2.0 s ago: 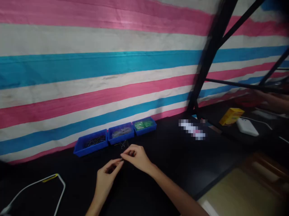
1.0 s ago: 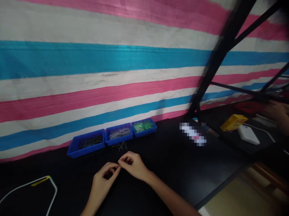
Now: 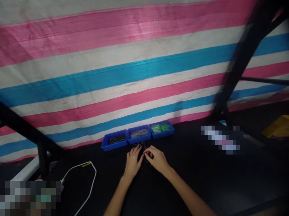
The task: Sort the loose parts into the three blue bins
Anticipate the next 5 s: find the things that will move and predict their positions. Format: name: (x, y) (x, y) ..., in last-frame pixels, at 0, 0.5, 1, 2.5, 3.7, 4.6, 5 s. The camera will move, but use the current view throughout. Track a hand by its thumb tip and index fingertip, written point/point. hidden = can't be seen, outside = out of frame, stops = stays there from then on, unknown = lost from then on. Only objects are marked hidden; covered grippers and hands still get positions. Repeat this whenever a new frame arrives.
left hand: (143, 155)/(143, 147) (140, 154)/(140, 148) (138, 154)/(139, 150) (147, 158)/(146, 149) (131, 147)/(127, 140) (140, 152)/(139, 145) (137, 155)/(139, 154)

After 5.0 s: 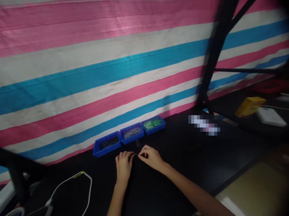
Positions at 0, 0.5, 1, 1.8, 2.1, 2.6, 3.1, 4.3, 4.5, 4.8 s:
thin dark metal pin: (135, 154) (137, 152) (135, 152) (134, 152) (139, 156) (118, 150) hidden hidden hidden hidden
thin dark metal pin: hidden hidden (121, 156) (121, 156) (121, 156) hidden hidden (138, 151) (137, 150) (137, 153)
left hand: (133, 154)/(134, 153) (136, 155)/(136, 154) (136, 153)/(138, 150) (133, 153)/(135, 152) (140, 158)/(141, 157) (118, 150)/(119, 147) (123, 152)/(121, 153) (137, 156)/(136, 152) (136, 155)/(137, 150) (134, 157)/(137, 153)
right hand: (140, 156)/(139, 156) (142, 158)/(139, 151) (135, 157)/(135, 156) (136, 156)/(136, 155) (137, 155)/(138, 154) (139, 151)/(139, 148) (139, 151)/(138, 150) (139, 152)/(138, 151) (138, 153)/(136, 154) (137, 156)/(138, 161)

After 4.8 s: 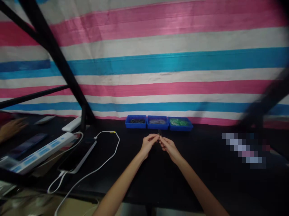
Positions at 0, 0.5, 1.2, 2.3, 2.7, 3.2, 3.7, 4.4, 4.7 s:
thin dark metal pin: hidden hidden hidden (157, 135) (161, 136) (159, 137) (162, 138) (136, 123) hidden
left hand: (158, 137)/(160, 136) (158, 138)/(159, 138) (140, 122)/(135, 117) (156, 137)/(155, 138) (159, 137)/(159, 136) (159, 136)/(160, 138) (163, 141)/(162, 140) (139, 123)/(136, 121) (139, 119)/(130, 112)
right hand: (160, 138)/(159, 142) (161, 137)/(160, 138) (169, 133)/(166, 134) (161, 138)/(160, 136) (162, 136)/(160, 137) (159, 138)/(157, 141) (162, 136)/(161, 139) (165, 134)/(161, 136) (167, 134)/(163, 134)

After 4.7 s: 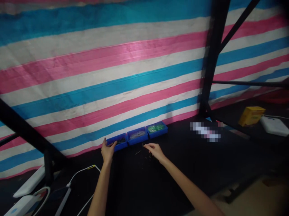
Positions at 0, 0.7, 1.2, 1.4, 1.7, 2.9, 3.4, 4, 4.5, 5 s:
thin dark metal pin: (138, 152) (140, 156) (140, 156) (139, 156) (137, 155) (138, 159) (138, 157) (139, 156) (140, 156) (139, 159)
left hand: (117, 141)/(107, 137) (139, 158)/(140, 158) (136, 156)/(135, 152) (133, 155)/(134, 151) (136, 156)/(139, 153) (133, 162)/(134, 155) (132, 159)/(130, 158) (130, 158)/(124, 163) (131, 163)/(125, 161) (130, 161)/(128, 159)
right hand: (146, 145)/(144, 147) (143, 150)/(142, 151) (145, 155)/(142, 154) (144, 156)/(141, 154) (143, 158)/(140, 156) (142, 162)/(139, 160) (143, 159)/(139, 157) (143, 159)/(139, 156) (144, 157)/(142, 156) (144, 160)/(143, 161)

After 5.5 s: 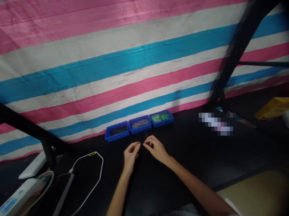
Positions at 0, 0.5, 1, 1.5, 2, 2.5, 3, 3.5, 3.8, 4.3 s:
thin dark metal pin: (142, 144) (141, 145) (144, 146) (141, 145) (126, 141) hidden hidden hidden hidden hidden
thin dark metal pin: hidden hidden hidden hidden (145, 135) (145, 135) (145, 135) (141, 141) (138, 142) (143, 141)
left hand: (140, 145)/(139, 142) (141, 147)/(142, 146) (146, 150)/(147, 150) (139, 146)/(140, 145) (127, 142)/(127, 138) (130, 133)/(130, 128) (141, 139)/(142, 138) (139, 144)/(140, 145) (136, 144)/(137, 145) (140, 143)/(141, 142)
right hand: (145, 145)/(145, 145) (142, 150)/(142, 150) (144, 145)/(145, 145) (144, 147)/(144, 146) (144, 144)/(144, 145) (146, 142)/(145, 143) (147, 141)/(146, 141) (148, 141)/(147, 141) (152, 140)/(150, 140) (148, 143)/(147, 140)

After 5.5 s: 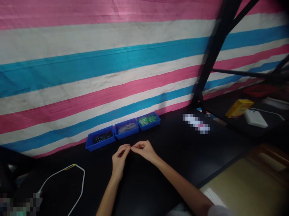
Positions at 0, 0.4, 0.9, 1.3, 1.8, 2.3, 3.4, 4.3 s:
thin dark metal pin: (131, 146) (133, 147) (103, 139) hidden hidden hidden hidden hidden
thin dark metal pin: hidden hidden hidden hidden (134, 147) (127, 149) (118, 145) hidden
left hand: (130, 148)/(130, 149) (135, 152)/(135, 150) (105, 140)/(103, 136) (117, 145)/(115, 138) (131, 154)/(133, 152) (128, 151)/(130, 151) (117, 147)/(115, 144) (131, 156)/(134, 153)

